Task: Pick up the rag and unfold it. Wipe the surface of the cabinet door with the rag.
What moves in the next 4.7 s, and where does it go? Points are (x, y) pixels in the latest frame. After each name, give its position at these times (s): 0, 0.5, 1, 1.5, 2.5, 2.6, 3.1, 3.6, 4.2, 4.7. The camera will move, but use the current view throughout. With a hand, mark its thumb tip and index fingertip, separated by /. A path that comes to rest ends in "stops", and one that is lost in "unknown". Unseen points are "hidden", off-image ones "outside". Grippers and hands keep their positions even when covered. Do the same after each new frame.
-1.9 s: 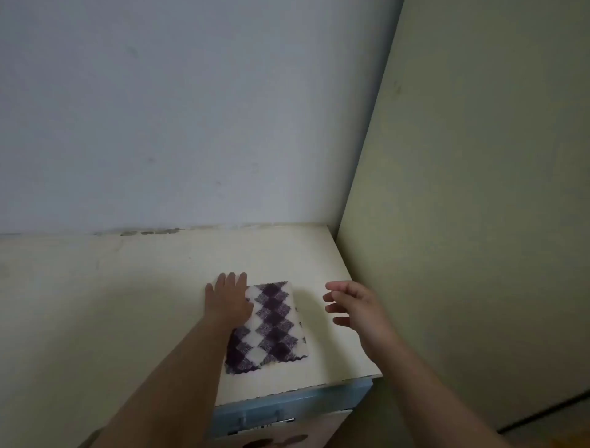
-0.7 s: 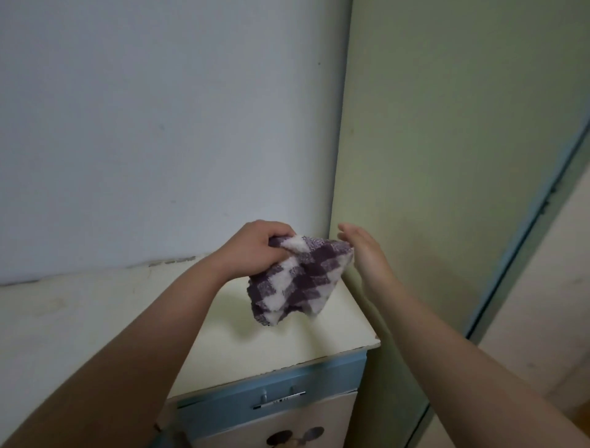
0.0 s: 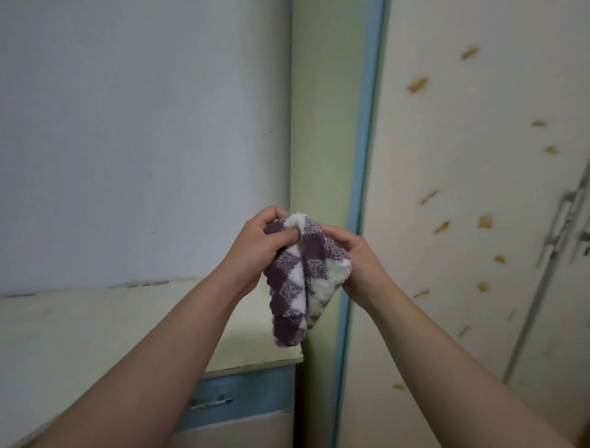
purple and white checkered rag: (303, 275) (500, 282) (507, 212) (535, 192) (469, 186) (469, 186) (467, 175) (498, 35) (490, 67) outside
left hand: (297, 234)/(292, 229) (486, 217)/(488, 220) (446, 141)/(453, 150) (427, 130)/(421, 142) (414, 165)/(402, 151) (444, 158)/(403, 137) (450, 162)/(421, 128) (481, 12)/outside (475, 53)/outside outside
right hand: (307, 256)/(302, 228) (496, 231)/(514, 228) (540, 156)/(553, 158) (545, 149)/(575, 136) (499, 165)/(498, 164) (480, 167)/(484, 153) (448, 173)/(455, 140) (478, 30)/outside (467, 71)/(475, 34) outside

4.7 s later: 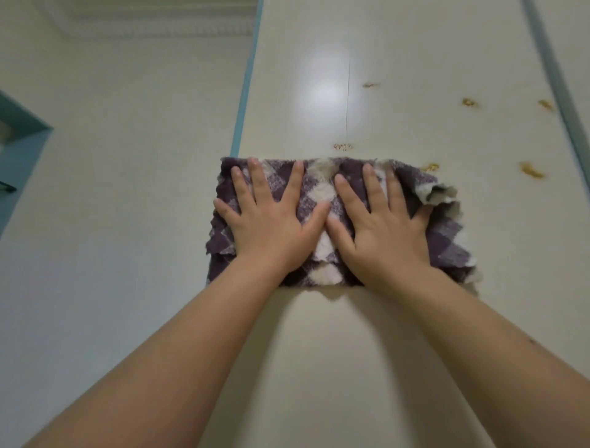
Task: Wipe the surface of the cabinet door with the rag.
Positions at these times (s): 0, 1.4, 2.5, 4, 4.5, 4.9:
purple and white checkered rag: (334, 223) (426, 92) (354, 133) (462, 73) (343, 73) (330, 92)
left hand: (326, 198)/(297, 154) (431, 70)/(403, 39) (349, 113)/(322, 78) (464, 59)/(436, 29) (340, 59)/(316, 32) (322, 76)/(297, 47)
right hand: (329, 212)/(339, 169) (431, 80)/(437, 50) (350, 119)/(358, 86) (467, 65)/(481, 29) (337, 62)/(361, 31) (328, 88)/(347, 53)

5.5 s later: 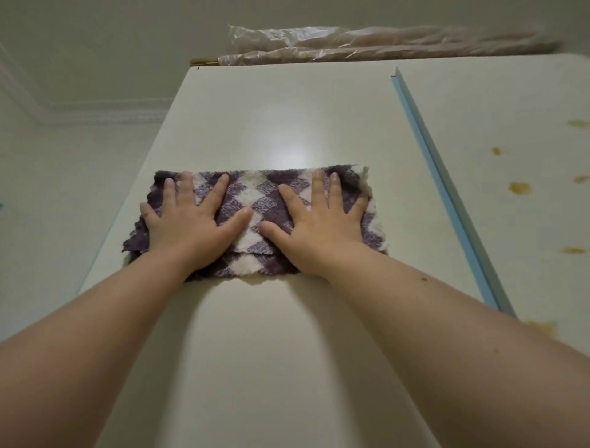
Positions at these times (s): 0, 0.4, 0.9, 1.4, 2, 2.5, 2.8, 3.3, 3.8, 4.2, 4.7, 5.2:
purple and white checkered rag: (256, 223) (365, 253) (320, 351) (163, 359) outside outside outside outside outside outside outside hidden
left hand: (250, 208)/(225, 172) (362, 234)/(328, 190) (310, 334)/(280, 264) (152, 343)/(129, 277) (269, 447)/(234, 352) outside/(324, 393) outside/(267, 441) outside outside outside outside unknown
right hand: (259, 221)/(280, 179) (382, 255)/(393, 207) (320, 349)/(353, 283) (166, 350)/(200, 281) outside/(324, 377) outside/(437, 429) outside outside outside outside outside unknown

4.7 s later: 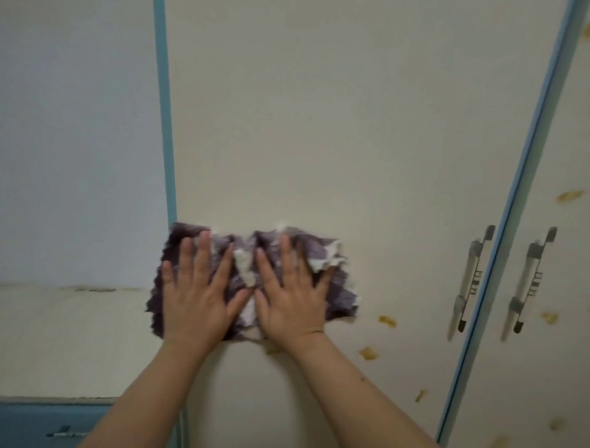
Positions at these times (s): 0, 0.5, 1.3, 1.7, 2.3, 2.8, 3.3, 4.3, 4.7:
purple and white checkered rag: (250, 282) (257, 309) (371, 278) (343, 360) (337, 287) (342, 376) (388, 358) (322, 359) (283, 376)
left hand: (249, 280)/(226, 238) (259, 305)/(234, 263) (372, 279)/(370, 239) (343, 365)/(338, 324) (330, 287)/(296, 247) (338, 378)/(318, 334) (388, 360)/(371, 317) (291, 385)/(282, 332) (263, 416)/(256, 362)
right hand: (258, 282)/(263, 242) (268, 306)/(273, 272) (380, 286)/(400, 250) (351, 362)/(350, 333) (341, 293)/(355, 251) (354, 385)/(355, 345) (402, 364)/(398, 331) (290, 369)/(335, 308) (252, 379)/(276, 328)

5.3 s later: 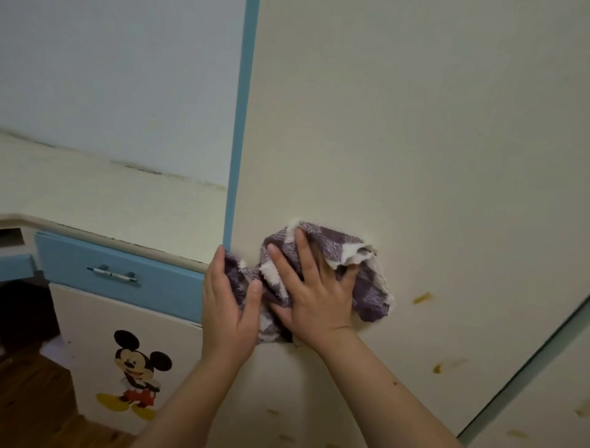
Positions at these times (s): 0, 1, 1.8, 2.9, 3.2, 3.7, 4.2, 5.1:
purple and white checkered rag: (309, 282) (460, 351) (277, 333) (358, 419) outside outside (268, 417) (287, 440)
left hand: (257, 280)/(222, 242) (276, 291)/(245, 254) (213, 326)/(210, 271) (242, 341)/(228, 307) (227, 334)/(223, 309) (215, 338)/(223, 316) (212, 368)/(224, 363) (230, 393)/(207, 372)
right hand: (266, 283)/(277, 238) (433, 334)/(479, 302) (247, 335)/(265, 293) (333, 413)/(347, 376) (379, 433)/(401, 406) (352, 445)/(371, 407) (245, 416)/(254, 381) outside/(262, 419)

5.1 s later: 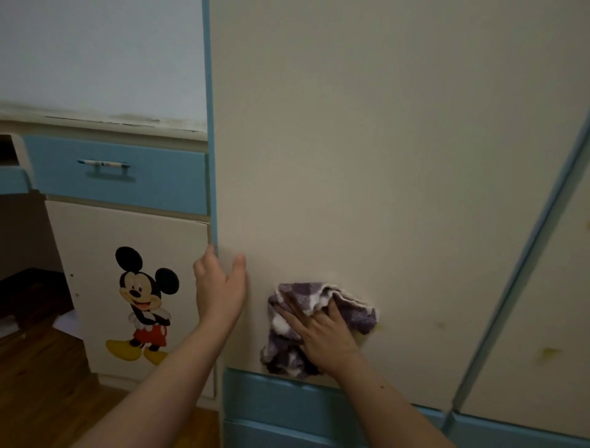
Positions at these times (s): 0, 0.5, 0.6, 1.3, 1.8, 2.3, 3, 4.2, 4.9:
purple and white checkered rag: (313, 327) (457, 345) (460, 347) (446, 395) (315, 363) (252, 330) (290, 307) (489, 182) (391, 113)
left hand: (239, 252)/(211, 239) (229, 260)/(215, 254) (229, 260)/(215, 252) (233, 286)/(216, 272) (202, 281)/(223, 277) (186, 277)/(212, 274) (214, 258)/(215, 247) (297, 222)/(273, 183) (312, 186)/(289, 141)
right hand: (301, 343)/(282, 304) (429, 350)/(434, 294) (432, 352)/(436, 295) (426, 414)/(402, 352) (307, 389)/(284, 362) (240, 335)/(224, 313) (273, 313)/(264, 282) (457, 160)/(546, 128) (352, 120)/(366, 52)

